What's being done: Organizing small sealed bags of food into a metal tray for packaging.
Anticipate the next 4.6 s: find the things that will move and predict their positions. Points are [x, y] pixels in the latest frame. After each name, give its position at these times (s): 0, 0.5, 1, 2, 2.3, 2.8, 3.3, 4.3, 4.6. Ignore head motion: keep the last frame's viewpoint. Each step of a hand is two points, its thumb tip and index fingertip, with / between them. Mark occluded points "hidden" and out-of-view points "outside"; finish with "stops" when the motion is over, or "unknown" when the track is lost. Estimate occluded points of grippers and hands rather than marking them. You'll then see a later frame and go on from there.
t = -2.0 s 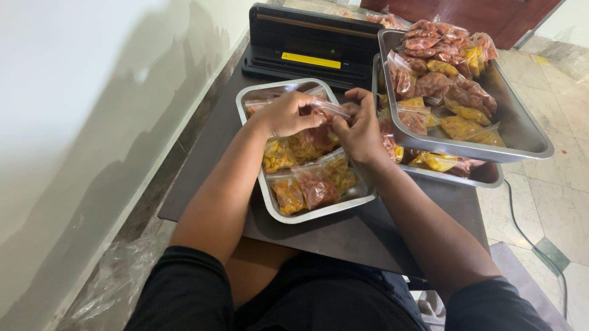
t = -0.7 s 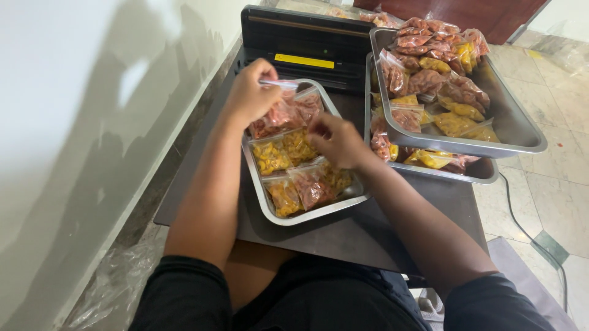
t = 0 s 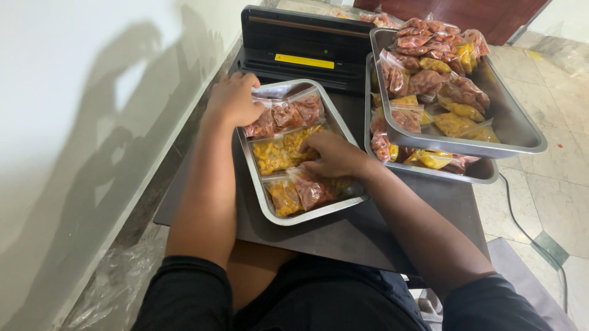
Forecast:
zip bag of red meat: [260, 118] [258, 113] [259, 118] [243, 106] stops
zip bag of red meat: [311, 190] [311, 190] [311, 190] [316, 188] [306, 176] [316, 120] [320, 110] [300, 120] [304, 126]
left hand: [261, 104]/[257, 89] [249, 92]/[248, 96] [254, 92]/[251, 88] [300, 106]/[299, 107] [320, 141]/[310, 138] [313, 135]/[297, 137] [305, 122]/[305, 117] [317, 110]/[307, 82] [320, 121]/[313, 83]
right hand: [304, 168]/[303, 153] [304, 167]/[303, 154] [303, 168]/[303, 155] [313, 176]/[310, 174] [314, 161]/[309, 164] [324, 116]/[338, 93] [310, 115]/[318, 120] [319, 120]/[323, 108] [304, 132]/[309, 130]

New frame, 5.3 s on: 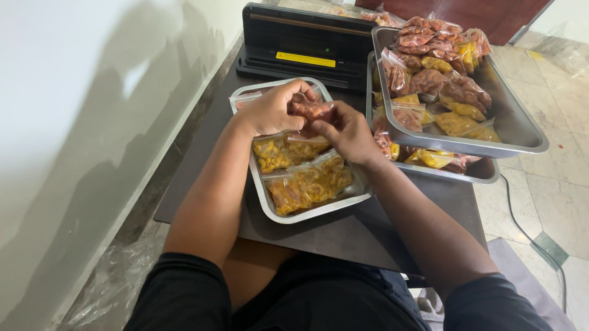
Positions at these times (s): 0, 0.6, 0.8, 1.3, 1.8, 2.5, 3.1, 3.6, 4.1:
zip bag of red meat: [310, 118] [303, 124] [299, 126] [305, 123] [303, 128] [310, 122] [313, 124] [315, 127] [316, 111]
left hand: [303, 123]/[315, 97] [304, 121]/[309, 101] [308, 119]/[314, 97] [310, 125]/[308, 120] [307, 126]/[309, 118] [313, 116]/[315, 109] [317, 118]/[316, 110] [316, 120]/[315, 113] [313, 112]/[314, 104]
right hand: [306, 123]/[313, 113] [324, 110]/[319, 125] [314, 116]/[309, 108] [322, 128]/[324, 99] [319, 122]/[321, 108] [318, 120]/[318, 107] [325, 119]/[316, 110] [326, 119]/[321, 114] [327, 111]/[326, 101]

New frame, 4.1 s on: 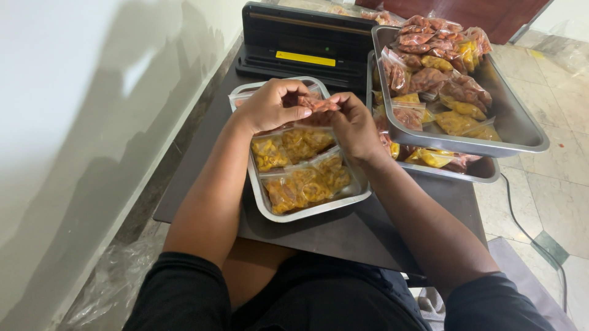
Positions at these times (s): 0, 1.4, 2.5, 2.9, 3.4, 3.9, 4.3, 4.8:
zip bag of red meat: [316, 110] [297, 88] [288, 109] [288, 110] stops
left hand: [313, 112]/[314, 103] [291, 94]/[293, 87] [284, 113]/[278, 111] [283, 110]/[280, 115] [286, 96]/[287, 96] [285, 111]/[285, 115] stops
right hand: [327, 110]/[326, 101] [319, 115]/[324, 107] [303, 182]/[298, 172] [302, 182]/[299, 169] [307, 183]/[310, 175] [306, 179]/[306, 171] stops

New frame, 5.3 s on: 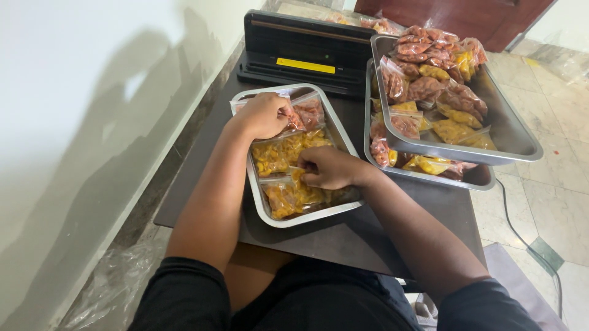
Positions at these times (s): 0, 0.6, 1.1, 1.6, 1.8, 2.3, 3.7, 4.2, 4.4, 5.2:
zip bag of yellow food: [308, 192] [309, 193] [299, 149] [314, 112] [312, 111] [323, 115] [303, 111] [299, 97] [305, 105] [274, 78]
left hand: [284, 121]/[286, 123] [286, 121]/[287, 123] [291, 112]/[291, 115] [310, 129]/[293, 129] [308, 130]/[295, 131] [318, 128]/[309, 122] [300, 104]/[303, 83] [297, 105]/[297, 81] [302, 119]/[296, 108] [273, 75]/[269, 60]
right hand: [304, 179]/[306, 172] [303, 181]/[305, 174] [312, 135]/[307, 131] [331, 119]/[339, 102] [324, 124]/[335, 103] [335, 118]/[336, 108] [315, 122]/[329, 95] [334, 113]/[352, 87] [319, 124]/[341, 90] [320, 124]/[322, 120]

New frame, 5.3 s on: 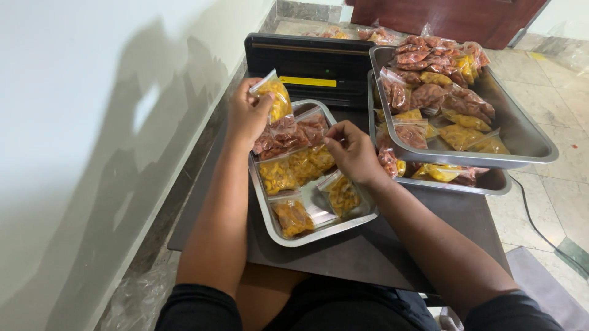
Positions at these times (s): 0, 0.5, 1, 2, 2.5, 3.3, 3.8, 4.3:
zip bag of yellow food: [273, 97] [313, 125] [303, 117] [312, 116] stops
zip bag of yellow food: [341, 195] [341, 195] [341, 195] [341, 195] [341, 195] [341, 195] [341, 195] [345, 207]
left hand: [273, 94]/[268, 83] [306, 125]/[308, 111] [293, 119]/[296, 92] [310, 147]/[304, 134] [306, 136]/[312, 106] [297, 134]/[294, 129] [292, 132]/[290, 136] [314, 133]/[317, 137]
right hand: [325, 142]/[326, 138] [311, 173]/[308, 159] [308, 191]/[303, 169] [309, 192]/[304, 172] [309, 192]/[303, 171] [310, 185]/[310, 180] [313, 192]/[319, 189] [312, 193]/[324, 187]

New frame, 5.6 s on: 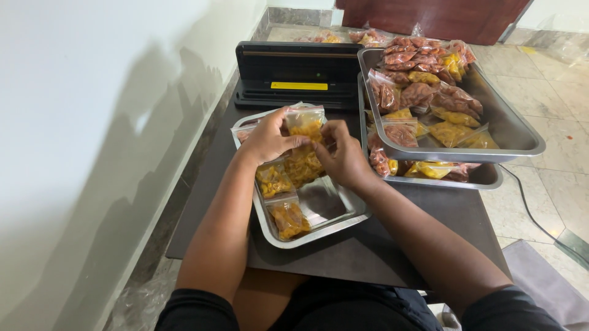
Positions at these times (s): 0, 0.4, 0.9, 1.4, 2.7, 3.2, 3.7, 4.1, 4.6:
zip bag of yellow food: [306, 127] [309, 130] [309, 141] [319, 139] [302, 171] [301, 170] [299, 164] [295, 158] [295, 158]
left hand: [310, 143]/[302, 118] [310, 135]/[302, 132] [316, 160]/[319, 145] [314, 155]/[316, 128] [288, 129]/[297, 125] stops
right hand: [311, 146]/[322, 132] [316, 145]/[317, 132] [319, 143]/[329, 118] [315, 148]/[328, 122] [312, 187]/[303, 162] [317, 186]/[301, 172] [303, 175]/[305, 167] [305, 199]/[297, 174] [305, 228]/[284, 202]

